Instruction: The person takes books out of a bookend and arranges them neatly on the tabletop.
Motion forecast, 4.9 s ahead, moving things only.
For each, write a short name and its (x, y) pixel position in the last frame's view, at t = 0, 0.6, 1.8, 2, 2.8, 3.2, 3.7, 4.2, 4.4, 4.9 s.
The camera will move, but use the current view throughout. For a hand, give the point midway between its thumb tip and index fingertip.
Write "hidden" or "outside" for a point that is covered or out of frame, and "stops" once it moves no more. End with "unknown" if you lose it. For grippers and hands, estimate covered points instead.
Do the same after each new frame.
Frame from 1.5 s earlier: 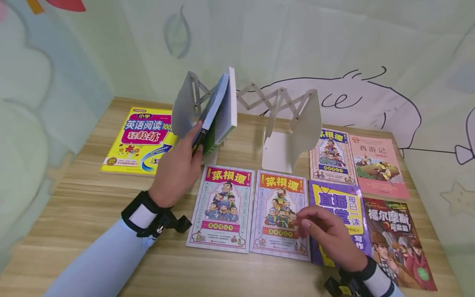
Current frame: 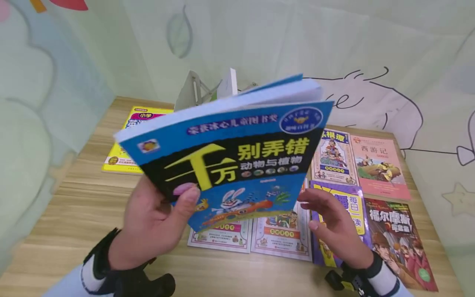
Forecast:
blue book with cartoon rabbit cover: hidden (267, 199) (131, 191) (106, 191) (108, 222) (114, 215) (109, 225) (117, 210) stops
yellow English reading workbook: (140, 136) (140, 136) (140, 136) (140, 136) (140, 136) (140, 136) (140, 136) (146, 130) stops
right hand: (296, 203) (286, 212) (280, 217) (281, 216) (282, 216) stops

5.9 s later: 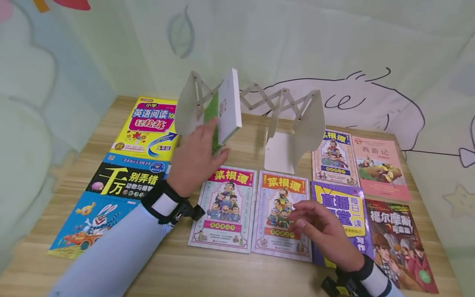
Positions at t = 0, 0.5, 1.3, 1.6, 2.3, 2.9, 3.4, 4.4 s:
white and green book with lion cover: (223, 114) (218, 112) (213, 141) (262, 195) (261, 199) (266, 183) (264, 183) (92, 99)
left hand: (214, 136) (203, 134) (186, 171) (227, 198) (222, 187) (228, 206) (223, 199) (81, 142)

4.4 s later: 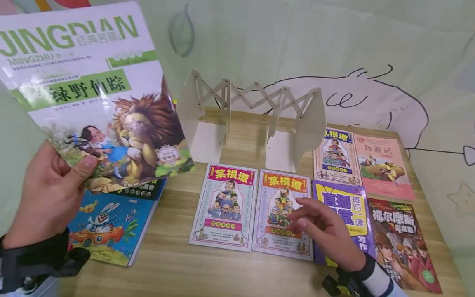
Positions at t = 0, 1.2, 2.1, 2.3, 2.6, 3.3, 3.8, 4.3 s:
white and green book with lion cover: (93, 99) (101, 136) (88, 107) (97, 113) (102, 119) (102, 122) (81, 97) (116, 130)
yellow English reading workbook: (149, 128) (149, 128) (149, 128) (149, 128) (149, 128) (159, 132) stops
left hand: (83, 141) (61, 142) (51, 104) (64, 105) (69, 106) (59, 109) (34, 103) (73, 127)

